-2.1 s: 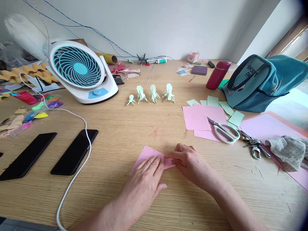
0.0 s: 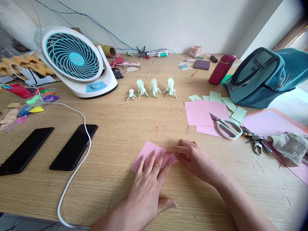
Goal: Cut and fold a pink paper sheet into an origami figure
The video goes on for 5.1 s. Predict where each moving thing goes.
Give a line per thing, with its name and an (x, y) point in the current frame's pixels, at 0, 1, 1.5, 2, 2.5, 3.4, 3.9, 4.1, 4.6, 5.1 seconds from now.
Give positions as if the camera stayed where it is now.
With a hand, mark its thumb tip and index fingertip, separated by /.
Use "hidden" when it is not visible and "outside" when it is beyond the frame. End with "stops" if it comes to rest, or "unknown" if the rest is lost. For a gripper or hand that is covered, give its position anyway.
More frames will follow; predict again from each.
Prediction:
right hand: (179, 154)/(168, 154) (164, 144)/(157, 131) (147, 157)/(144, 140) (159, 157)/(156, 139) (178, 145)/(175, 133) (172, 157)/(162, 145) (173, 156)/(163, 147) (172, 158)/(163, 147) (174, 158)/(163, 148) (176, 157)/(163, 146)

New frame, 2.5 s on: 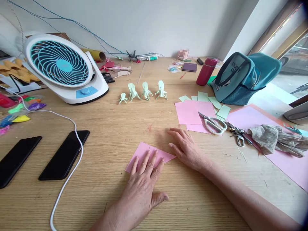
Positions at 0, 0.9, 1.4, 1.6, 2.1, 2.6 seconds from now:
left hand: (170, 196)/(165, 159) (167, 201)/(166, 161) (173, 225)/(168, 167) (179, 219)/(170, 164) (175, 206)/(164, 163) (156, 207)/(147, 167)
right hand: (169, 144)/(166, 133) (165, 156)/(154, 145) (165, 155)/(155, 147) (165, 156)/(155, 147) (166, 157)/(156, 148) (168, 156)/(156, 146)

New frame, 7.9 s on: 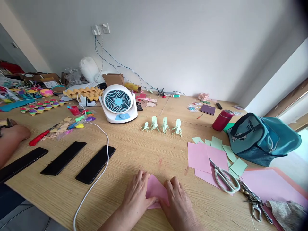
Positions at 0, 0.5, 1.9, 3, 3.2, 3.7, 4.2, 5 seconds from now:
folded pink paper sheet: (156, 191) (157, 193) (159, 194) (155, 185) (161, 174) (170, 159) (173, 162) (174, 166)
left hand: (154, 198)/(151, 181) (151, 200)/(151, 187) (153, 209)/(157, 191) (147, 194)/(149, 172) (153, 176)/(146, 158) (166, 157)/(164, 147) (166, 159)/(166, 158) (172, 171)/(174, 166)
right hand: (164, 198)/(164, 192) (166, 197)/(164, 193) (165, 201)/(164, 190) (162, 193)/(164, 199) (168, 177)/(170, 186) (176, 167)/(174, 168) (172, 169)/(173, 168) (175, 175)/(177, 170)

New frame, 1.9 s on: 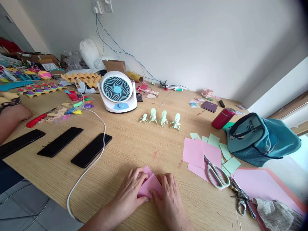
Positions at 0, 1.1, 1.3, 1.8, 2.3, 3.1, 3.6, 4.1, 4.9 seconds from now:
folded pink paper sheet: (150, 184) (148, 175) (154, 165) (165, 151) (168, 155) (168, 159) (167, 158) (167, 159) (164, 152)
left hand: (143, 196)/(149, 180) (139, 182)/(143, 162) (146, 166)/(141, 148) (161, 149)/(160, 140) (160, 151)/(161, 150) (165, 164)/(168, 159) unknown
right hand: (156, 190)/(156, 180) (153, 182)/(155, 188) (160, 169)/(162, 177) (169, 160)/(168, 161) (166, 162)/(167, 161) (168, 167)/(170, 162) (166, 167)/(168, 168) (164, 167)/(165, 166) (168, 165)/(172, 173)

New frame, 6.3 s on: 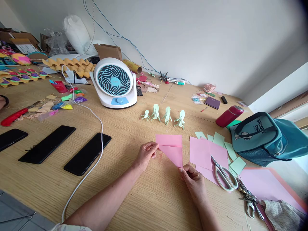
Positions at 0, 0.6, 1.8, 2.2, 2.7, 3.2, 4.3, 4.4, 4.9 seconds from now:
folded pink paper sheet: (172, 147) (171, 148) (178, 169) (177, 168) (177, 169) (176, 169) (177, 173) stops
left hand: (160, 145)/(158, 150) (160, 145)/(157, 150) (169, 158)/(162, 165) (169, 160)/(162, 164) (171, 163)/(165, 167) (170, 163)/(165, 165) (172, 166)/(172, 165) (172, 166)/(173, 165) (174, 166)/(171, 167)
right hand: (180, 168)/(183, 177) (182, 168)/(184, 180) (177, 172)/(178, 177) (180, 170)/(176, 176) (180, 170)/(176, 169) (180, 170)/(177, 167) (181, 170)/(181, 166) (179, 170)/(181, 166) (181, 170)/(181, 170)

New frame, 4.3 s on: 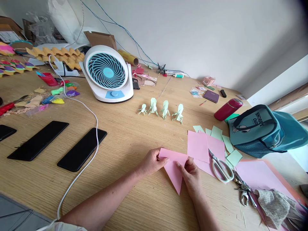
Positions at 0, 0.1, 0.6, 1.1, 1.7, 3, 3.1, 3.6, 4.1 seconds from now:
folded pink paper sheet: (174, 167) (175, 167) (175, 167) (173, 171) (178, 164) (181, 163) (179, 163) (178, 165) (179, 168)
left hand: (169, 160)/(169, 159) (169, 160)/(170, 159) (171, 160)/(168, 161) (165, 155)/(166, 156) (164, 151)/(167, 146) (167, 160)/(169, 160) (169, 163)/(170, 161) (169, 165)/(171, 165) (169, 165)/(172, 165)
right hand: (178, 163)/(178, 160) (176, 164)/(178, 160) (178, 163)/(178, 163) (179, 163)/(178, 161) (181, 160)/(180, 158) (185, 168)/(187, 161) (183, 169)/(185, 162) (186, 169)/(183, 157) (187, 166)/(185, 164)

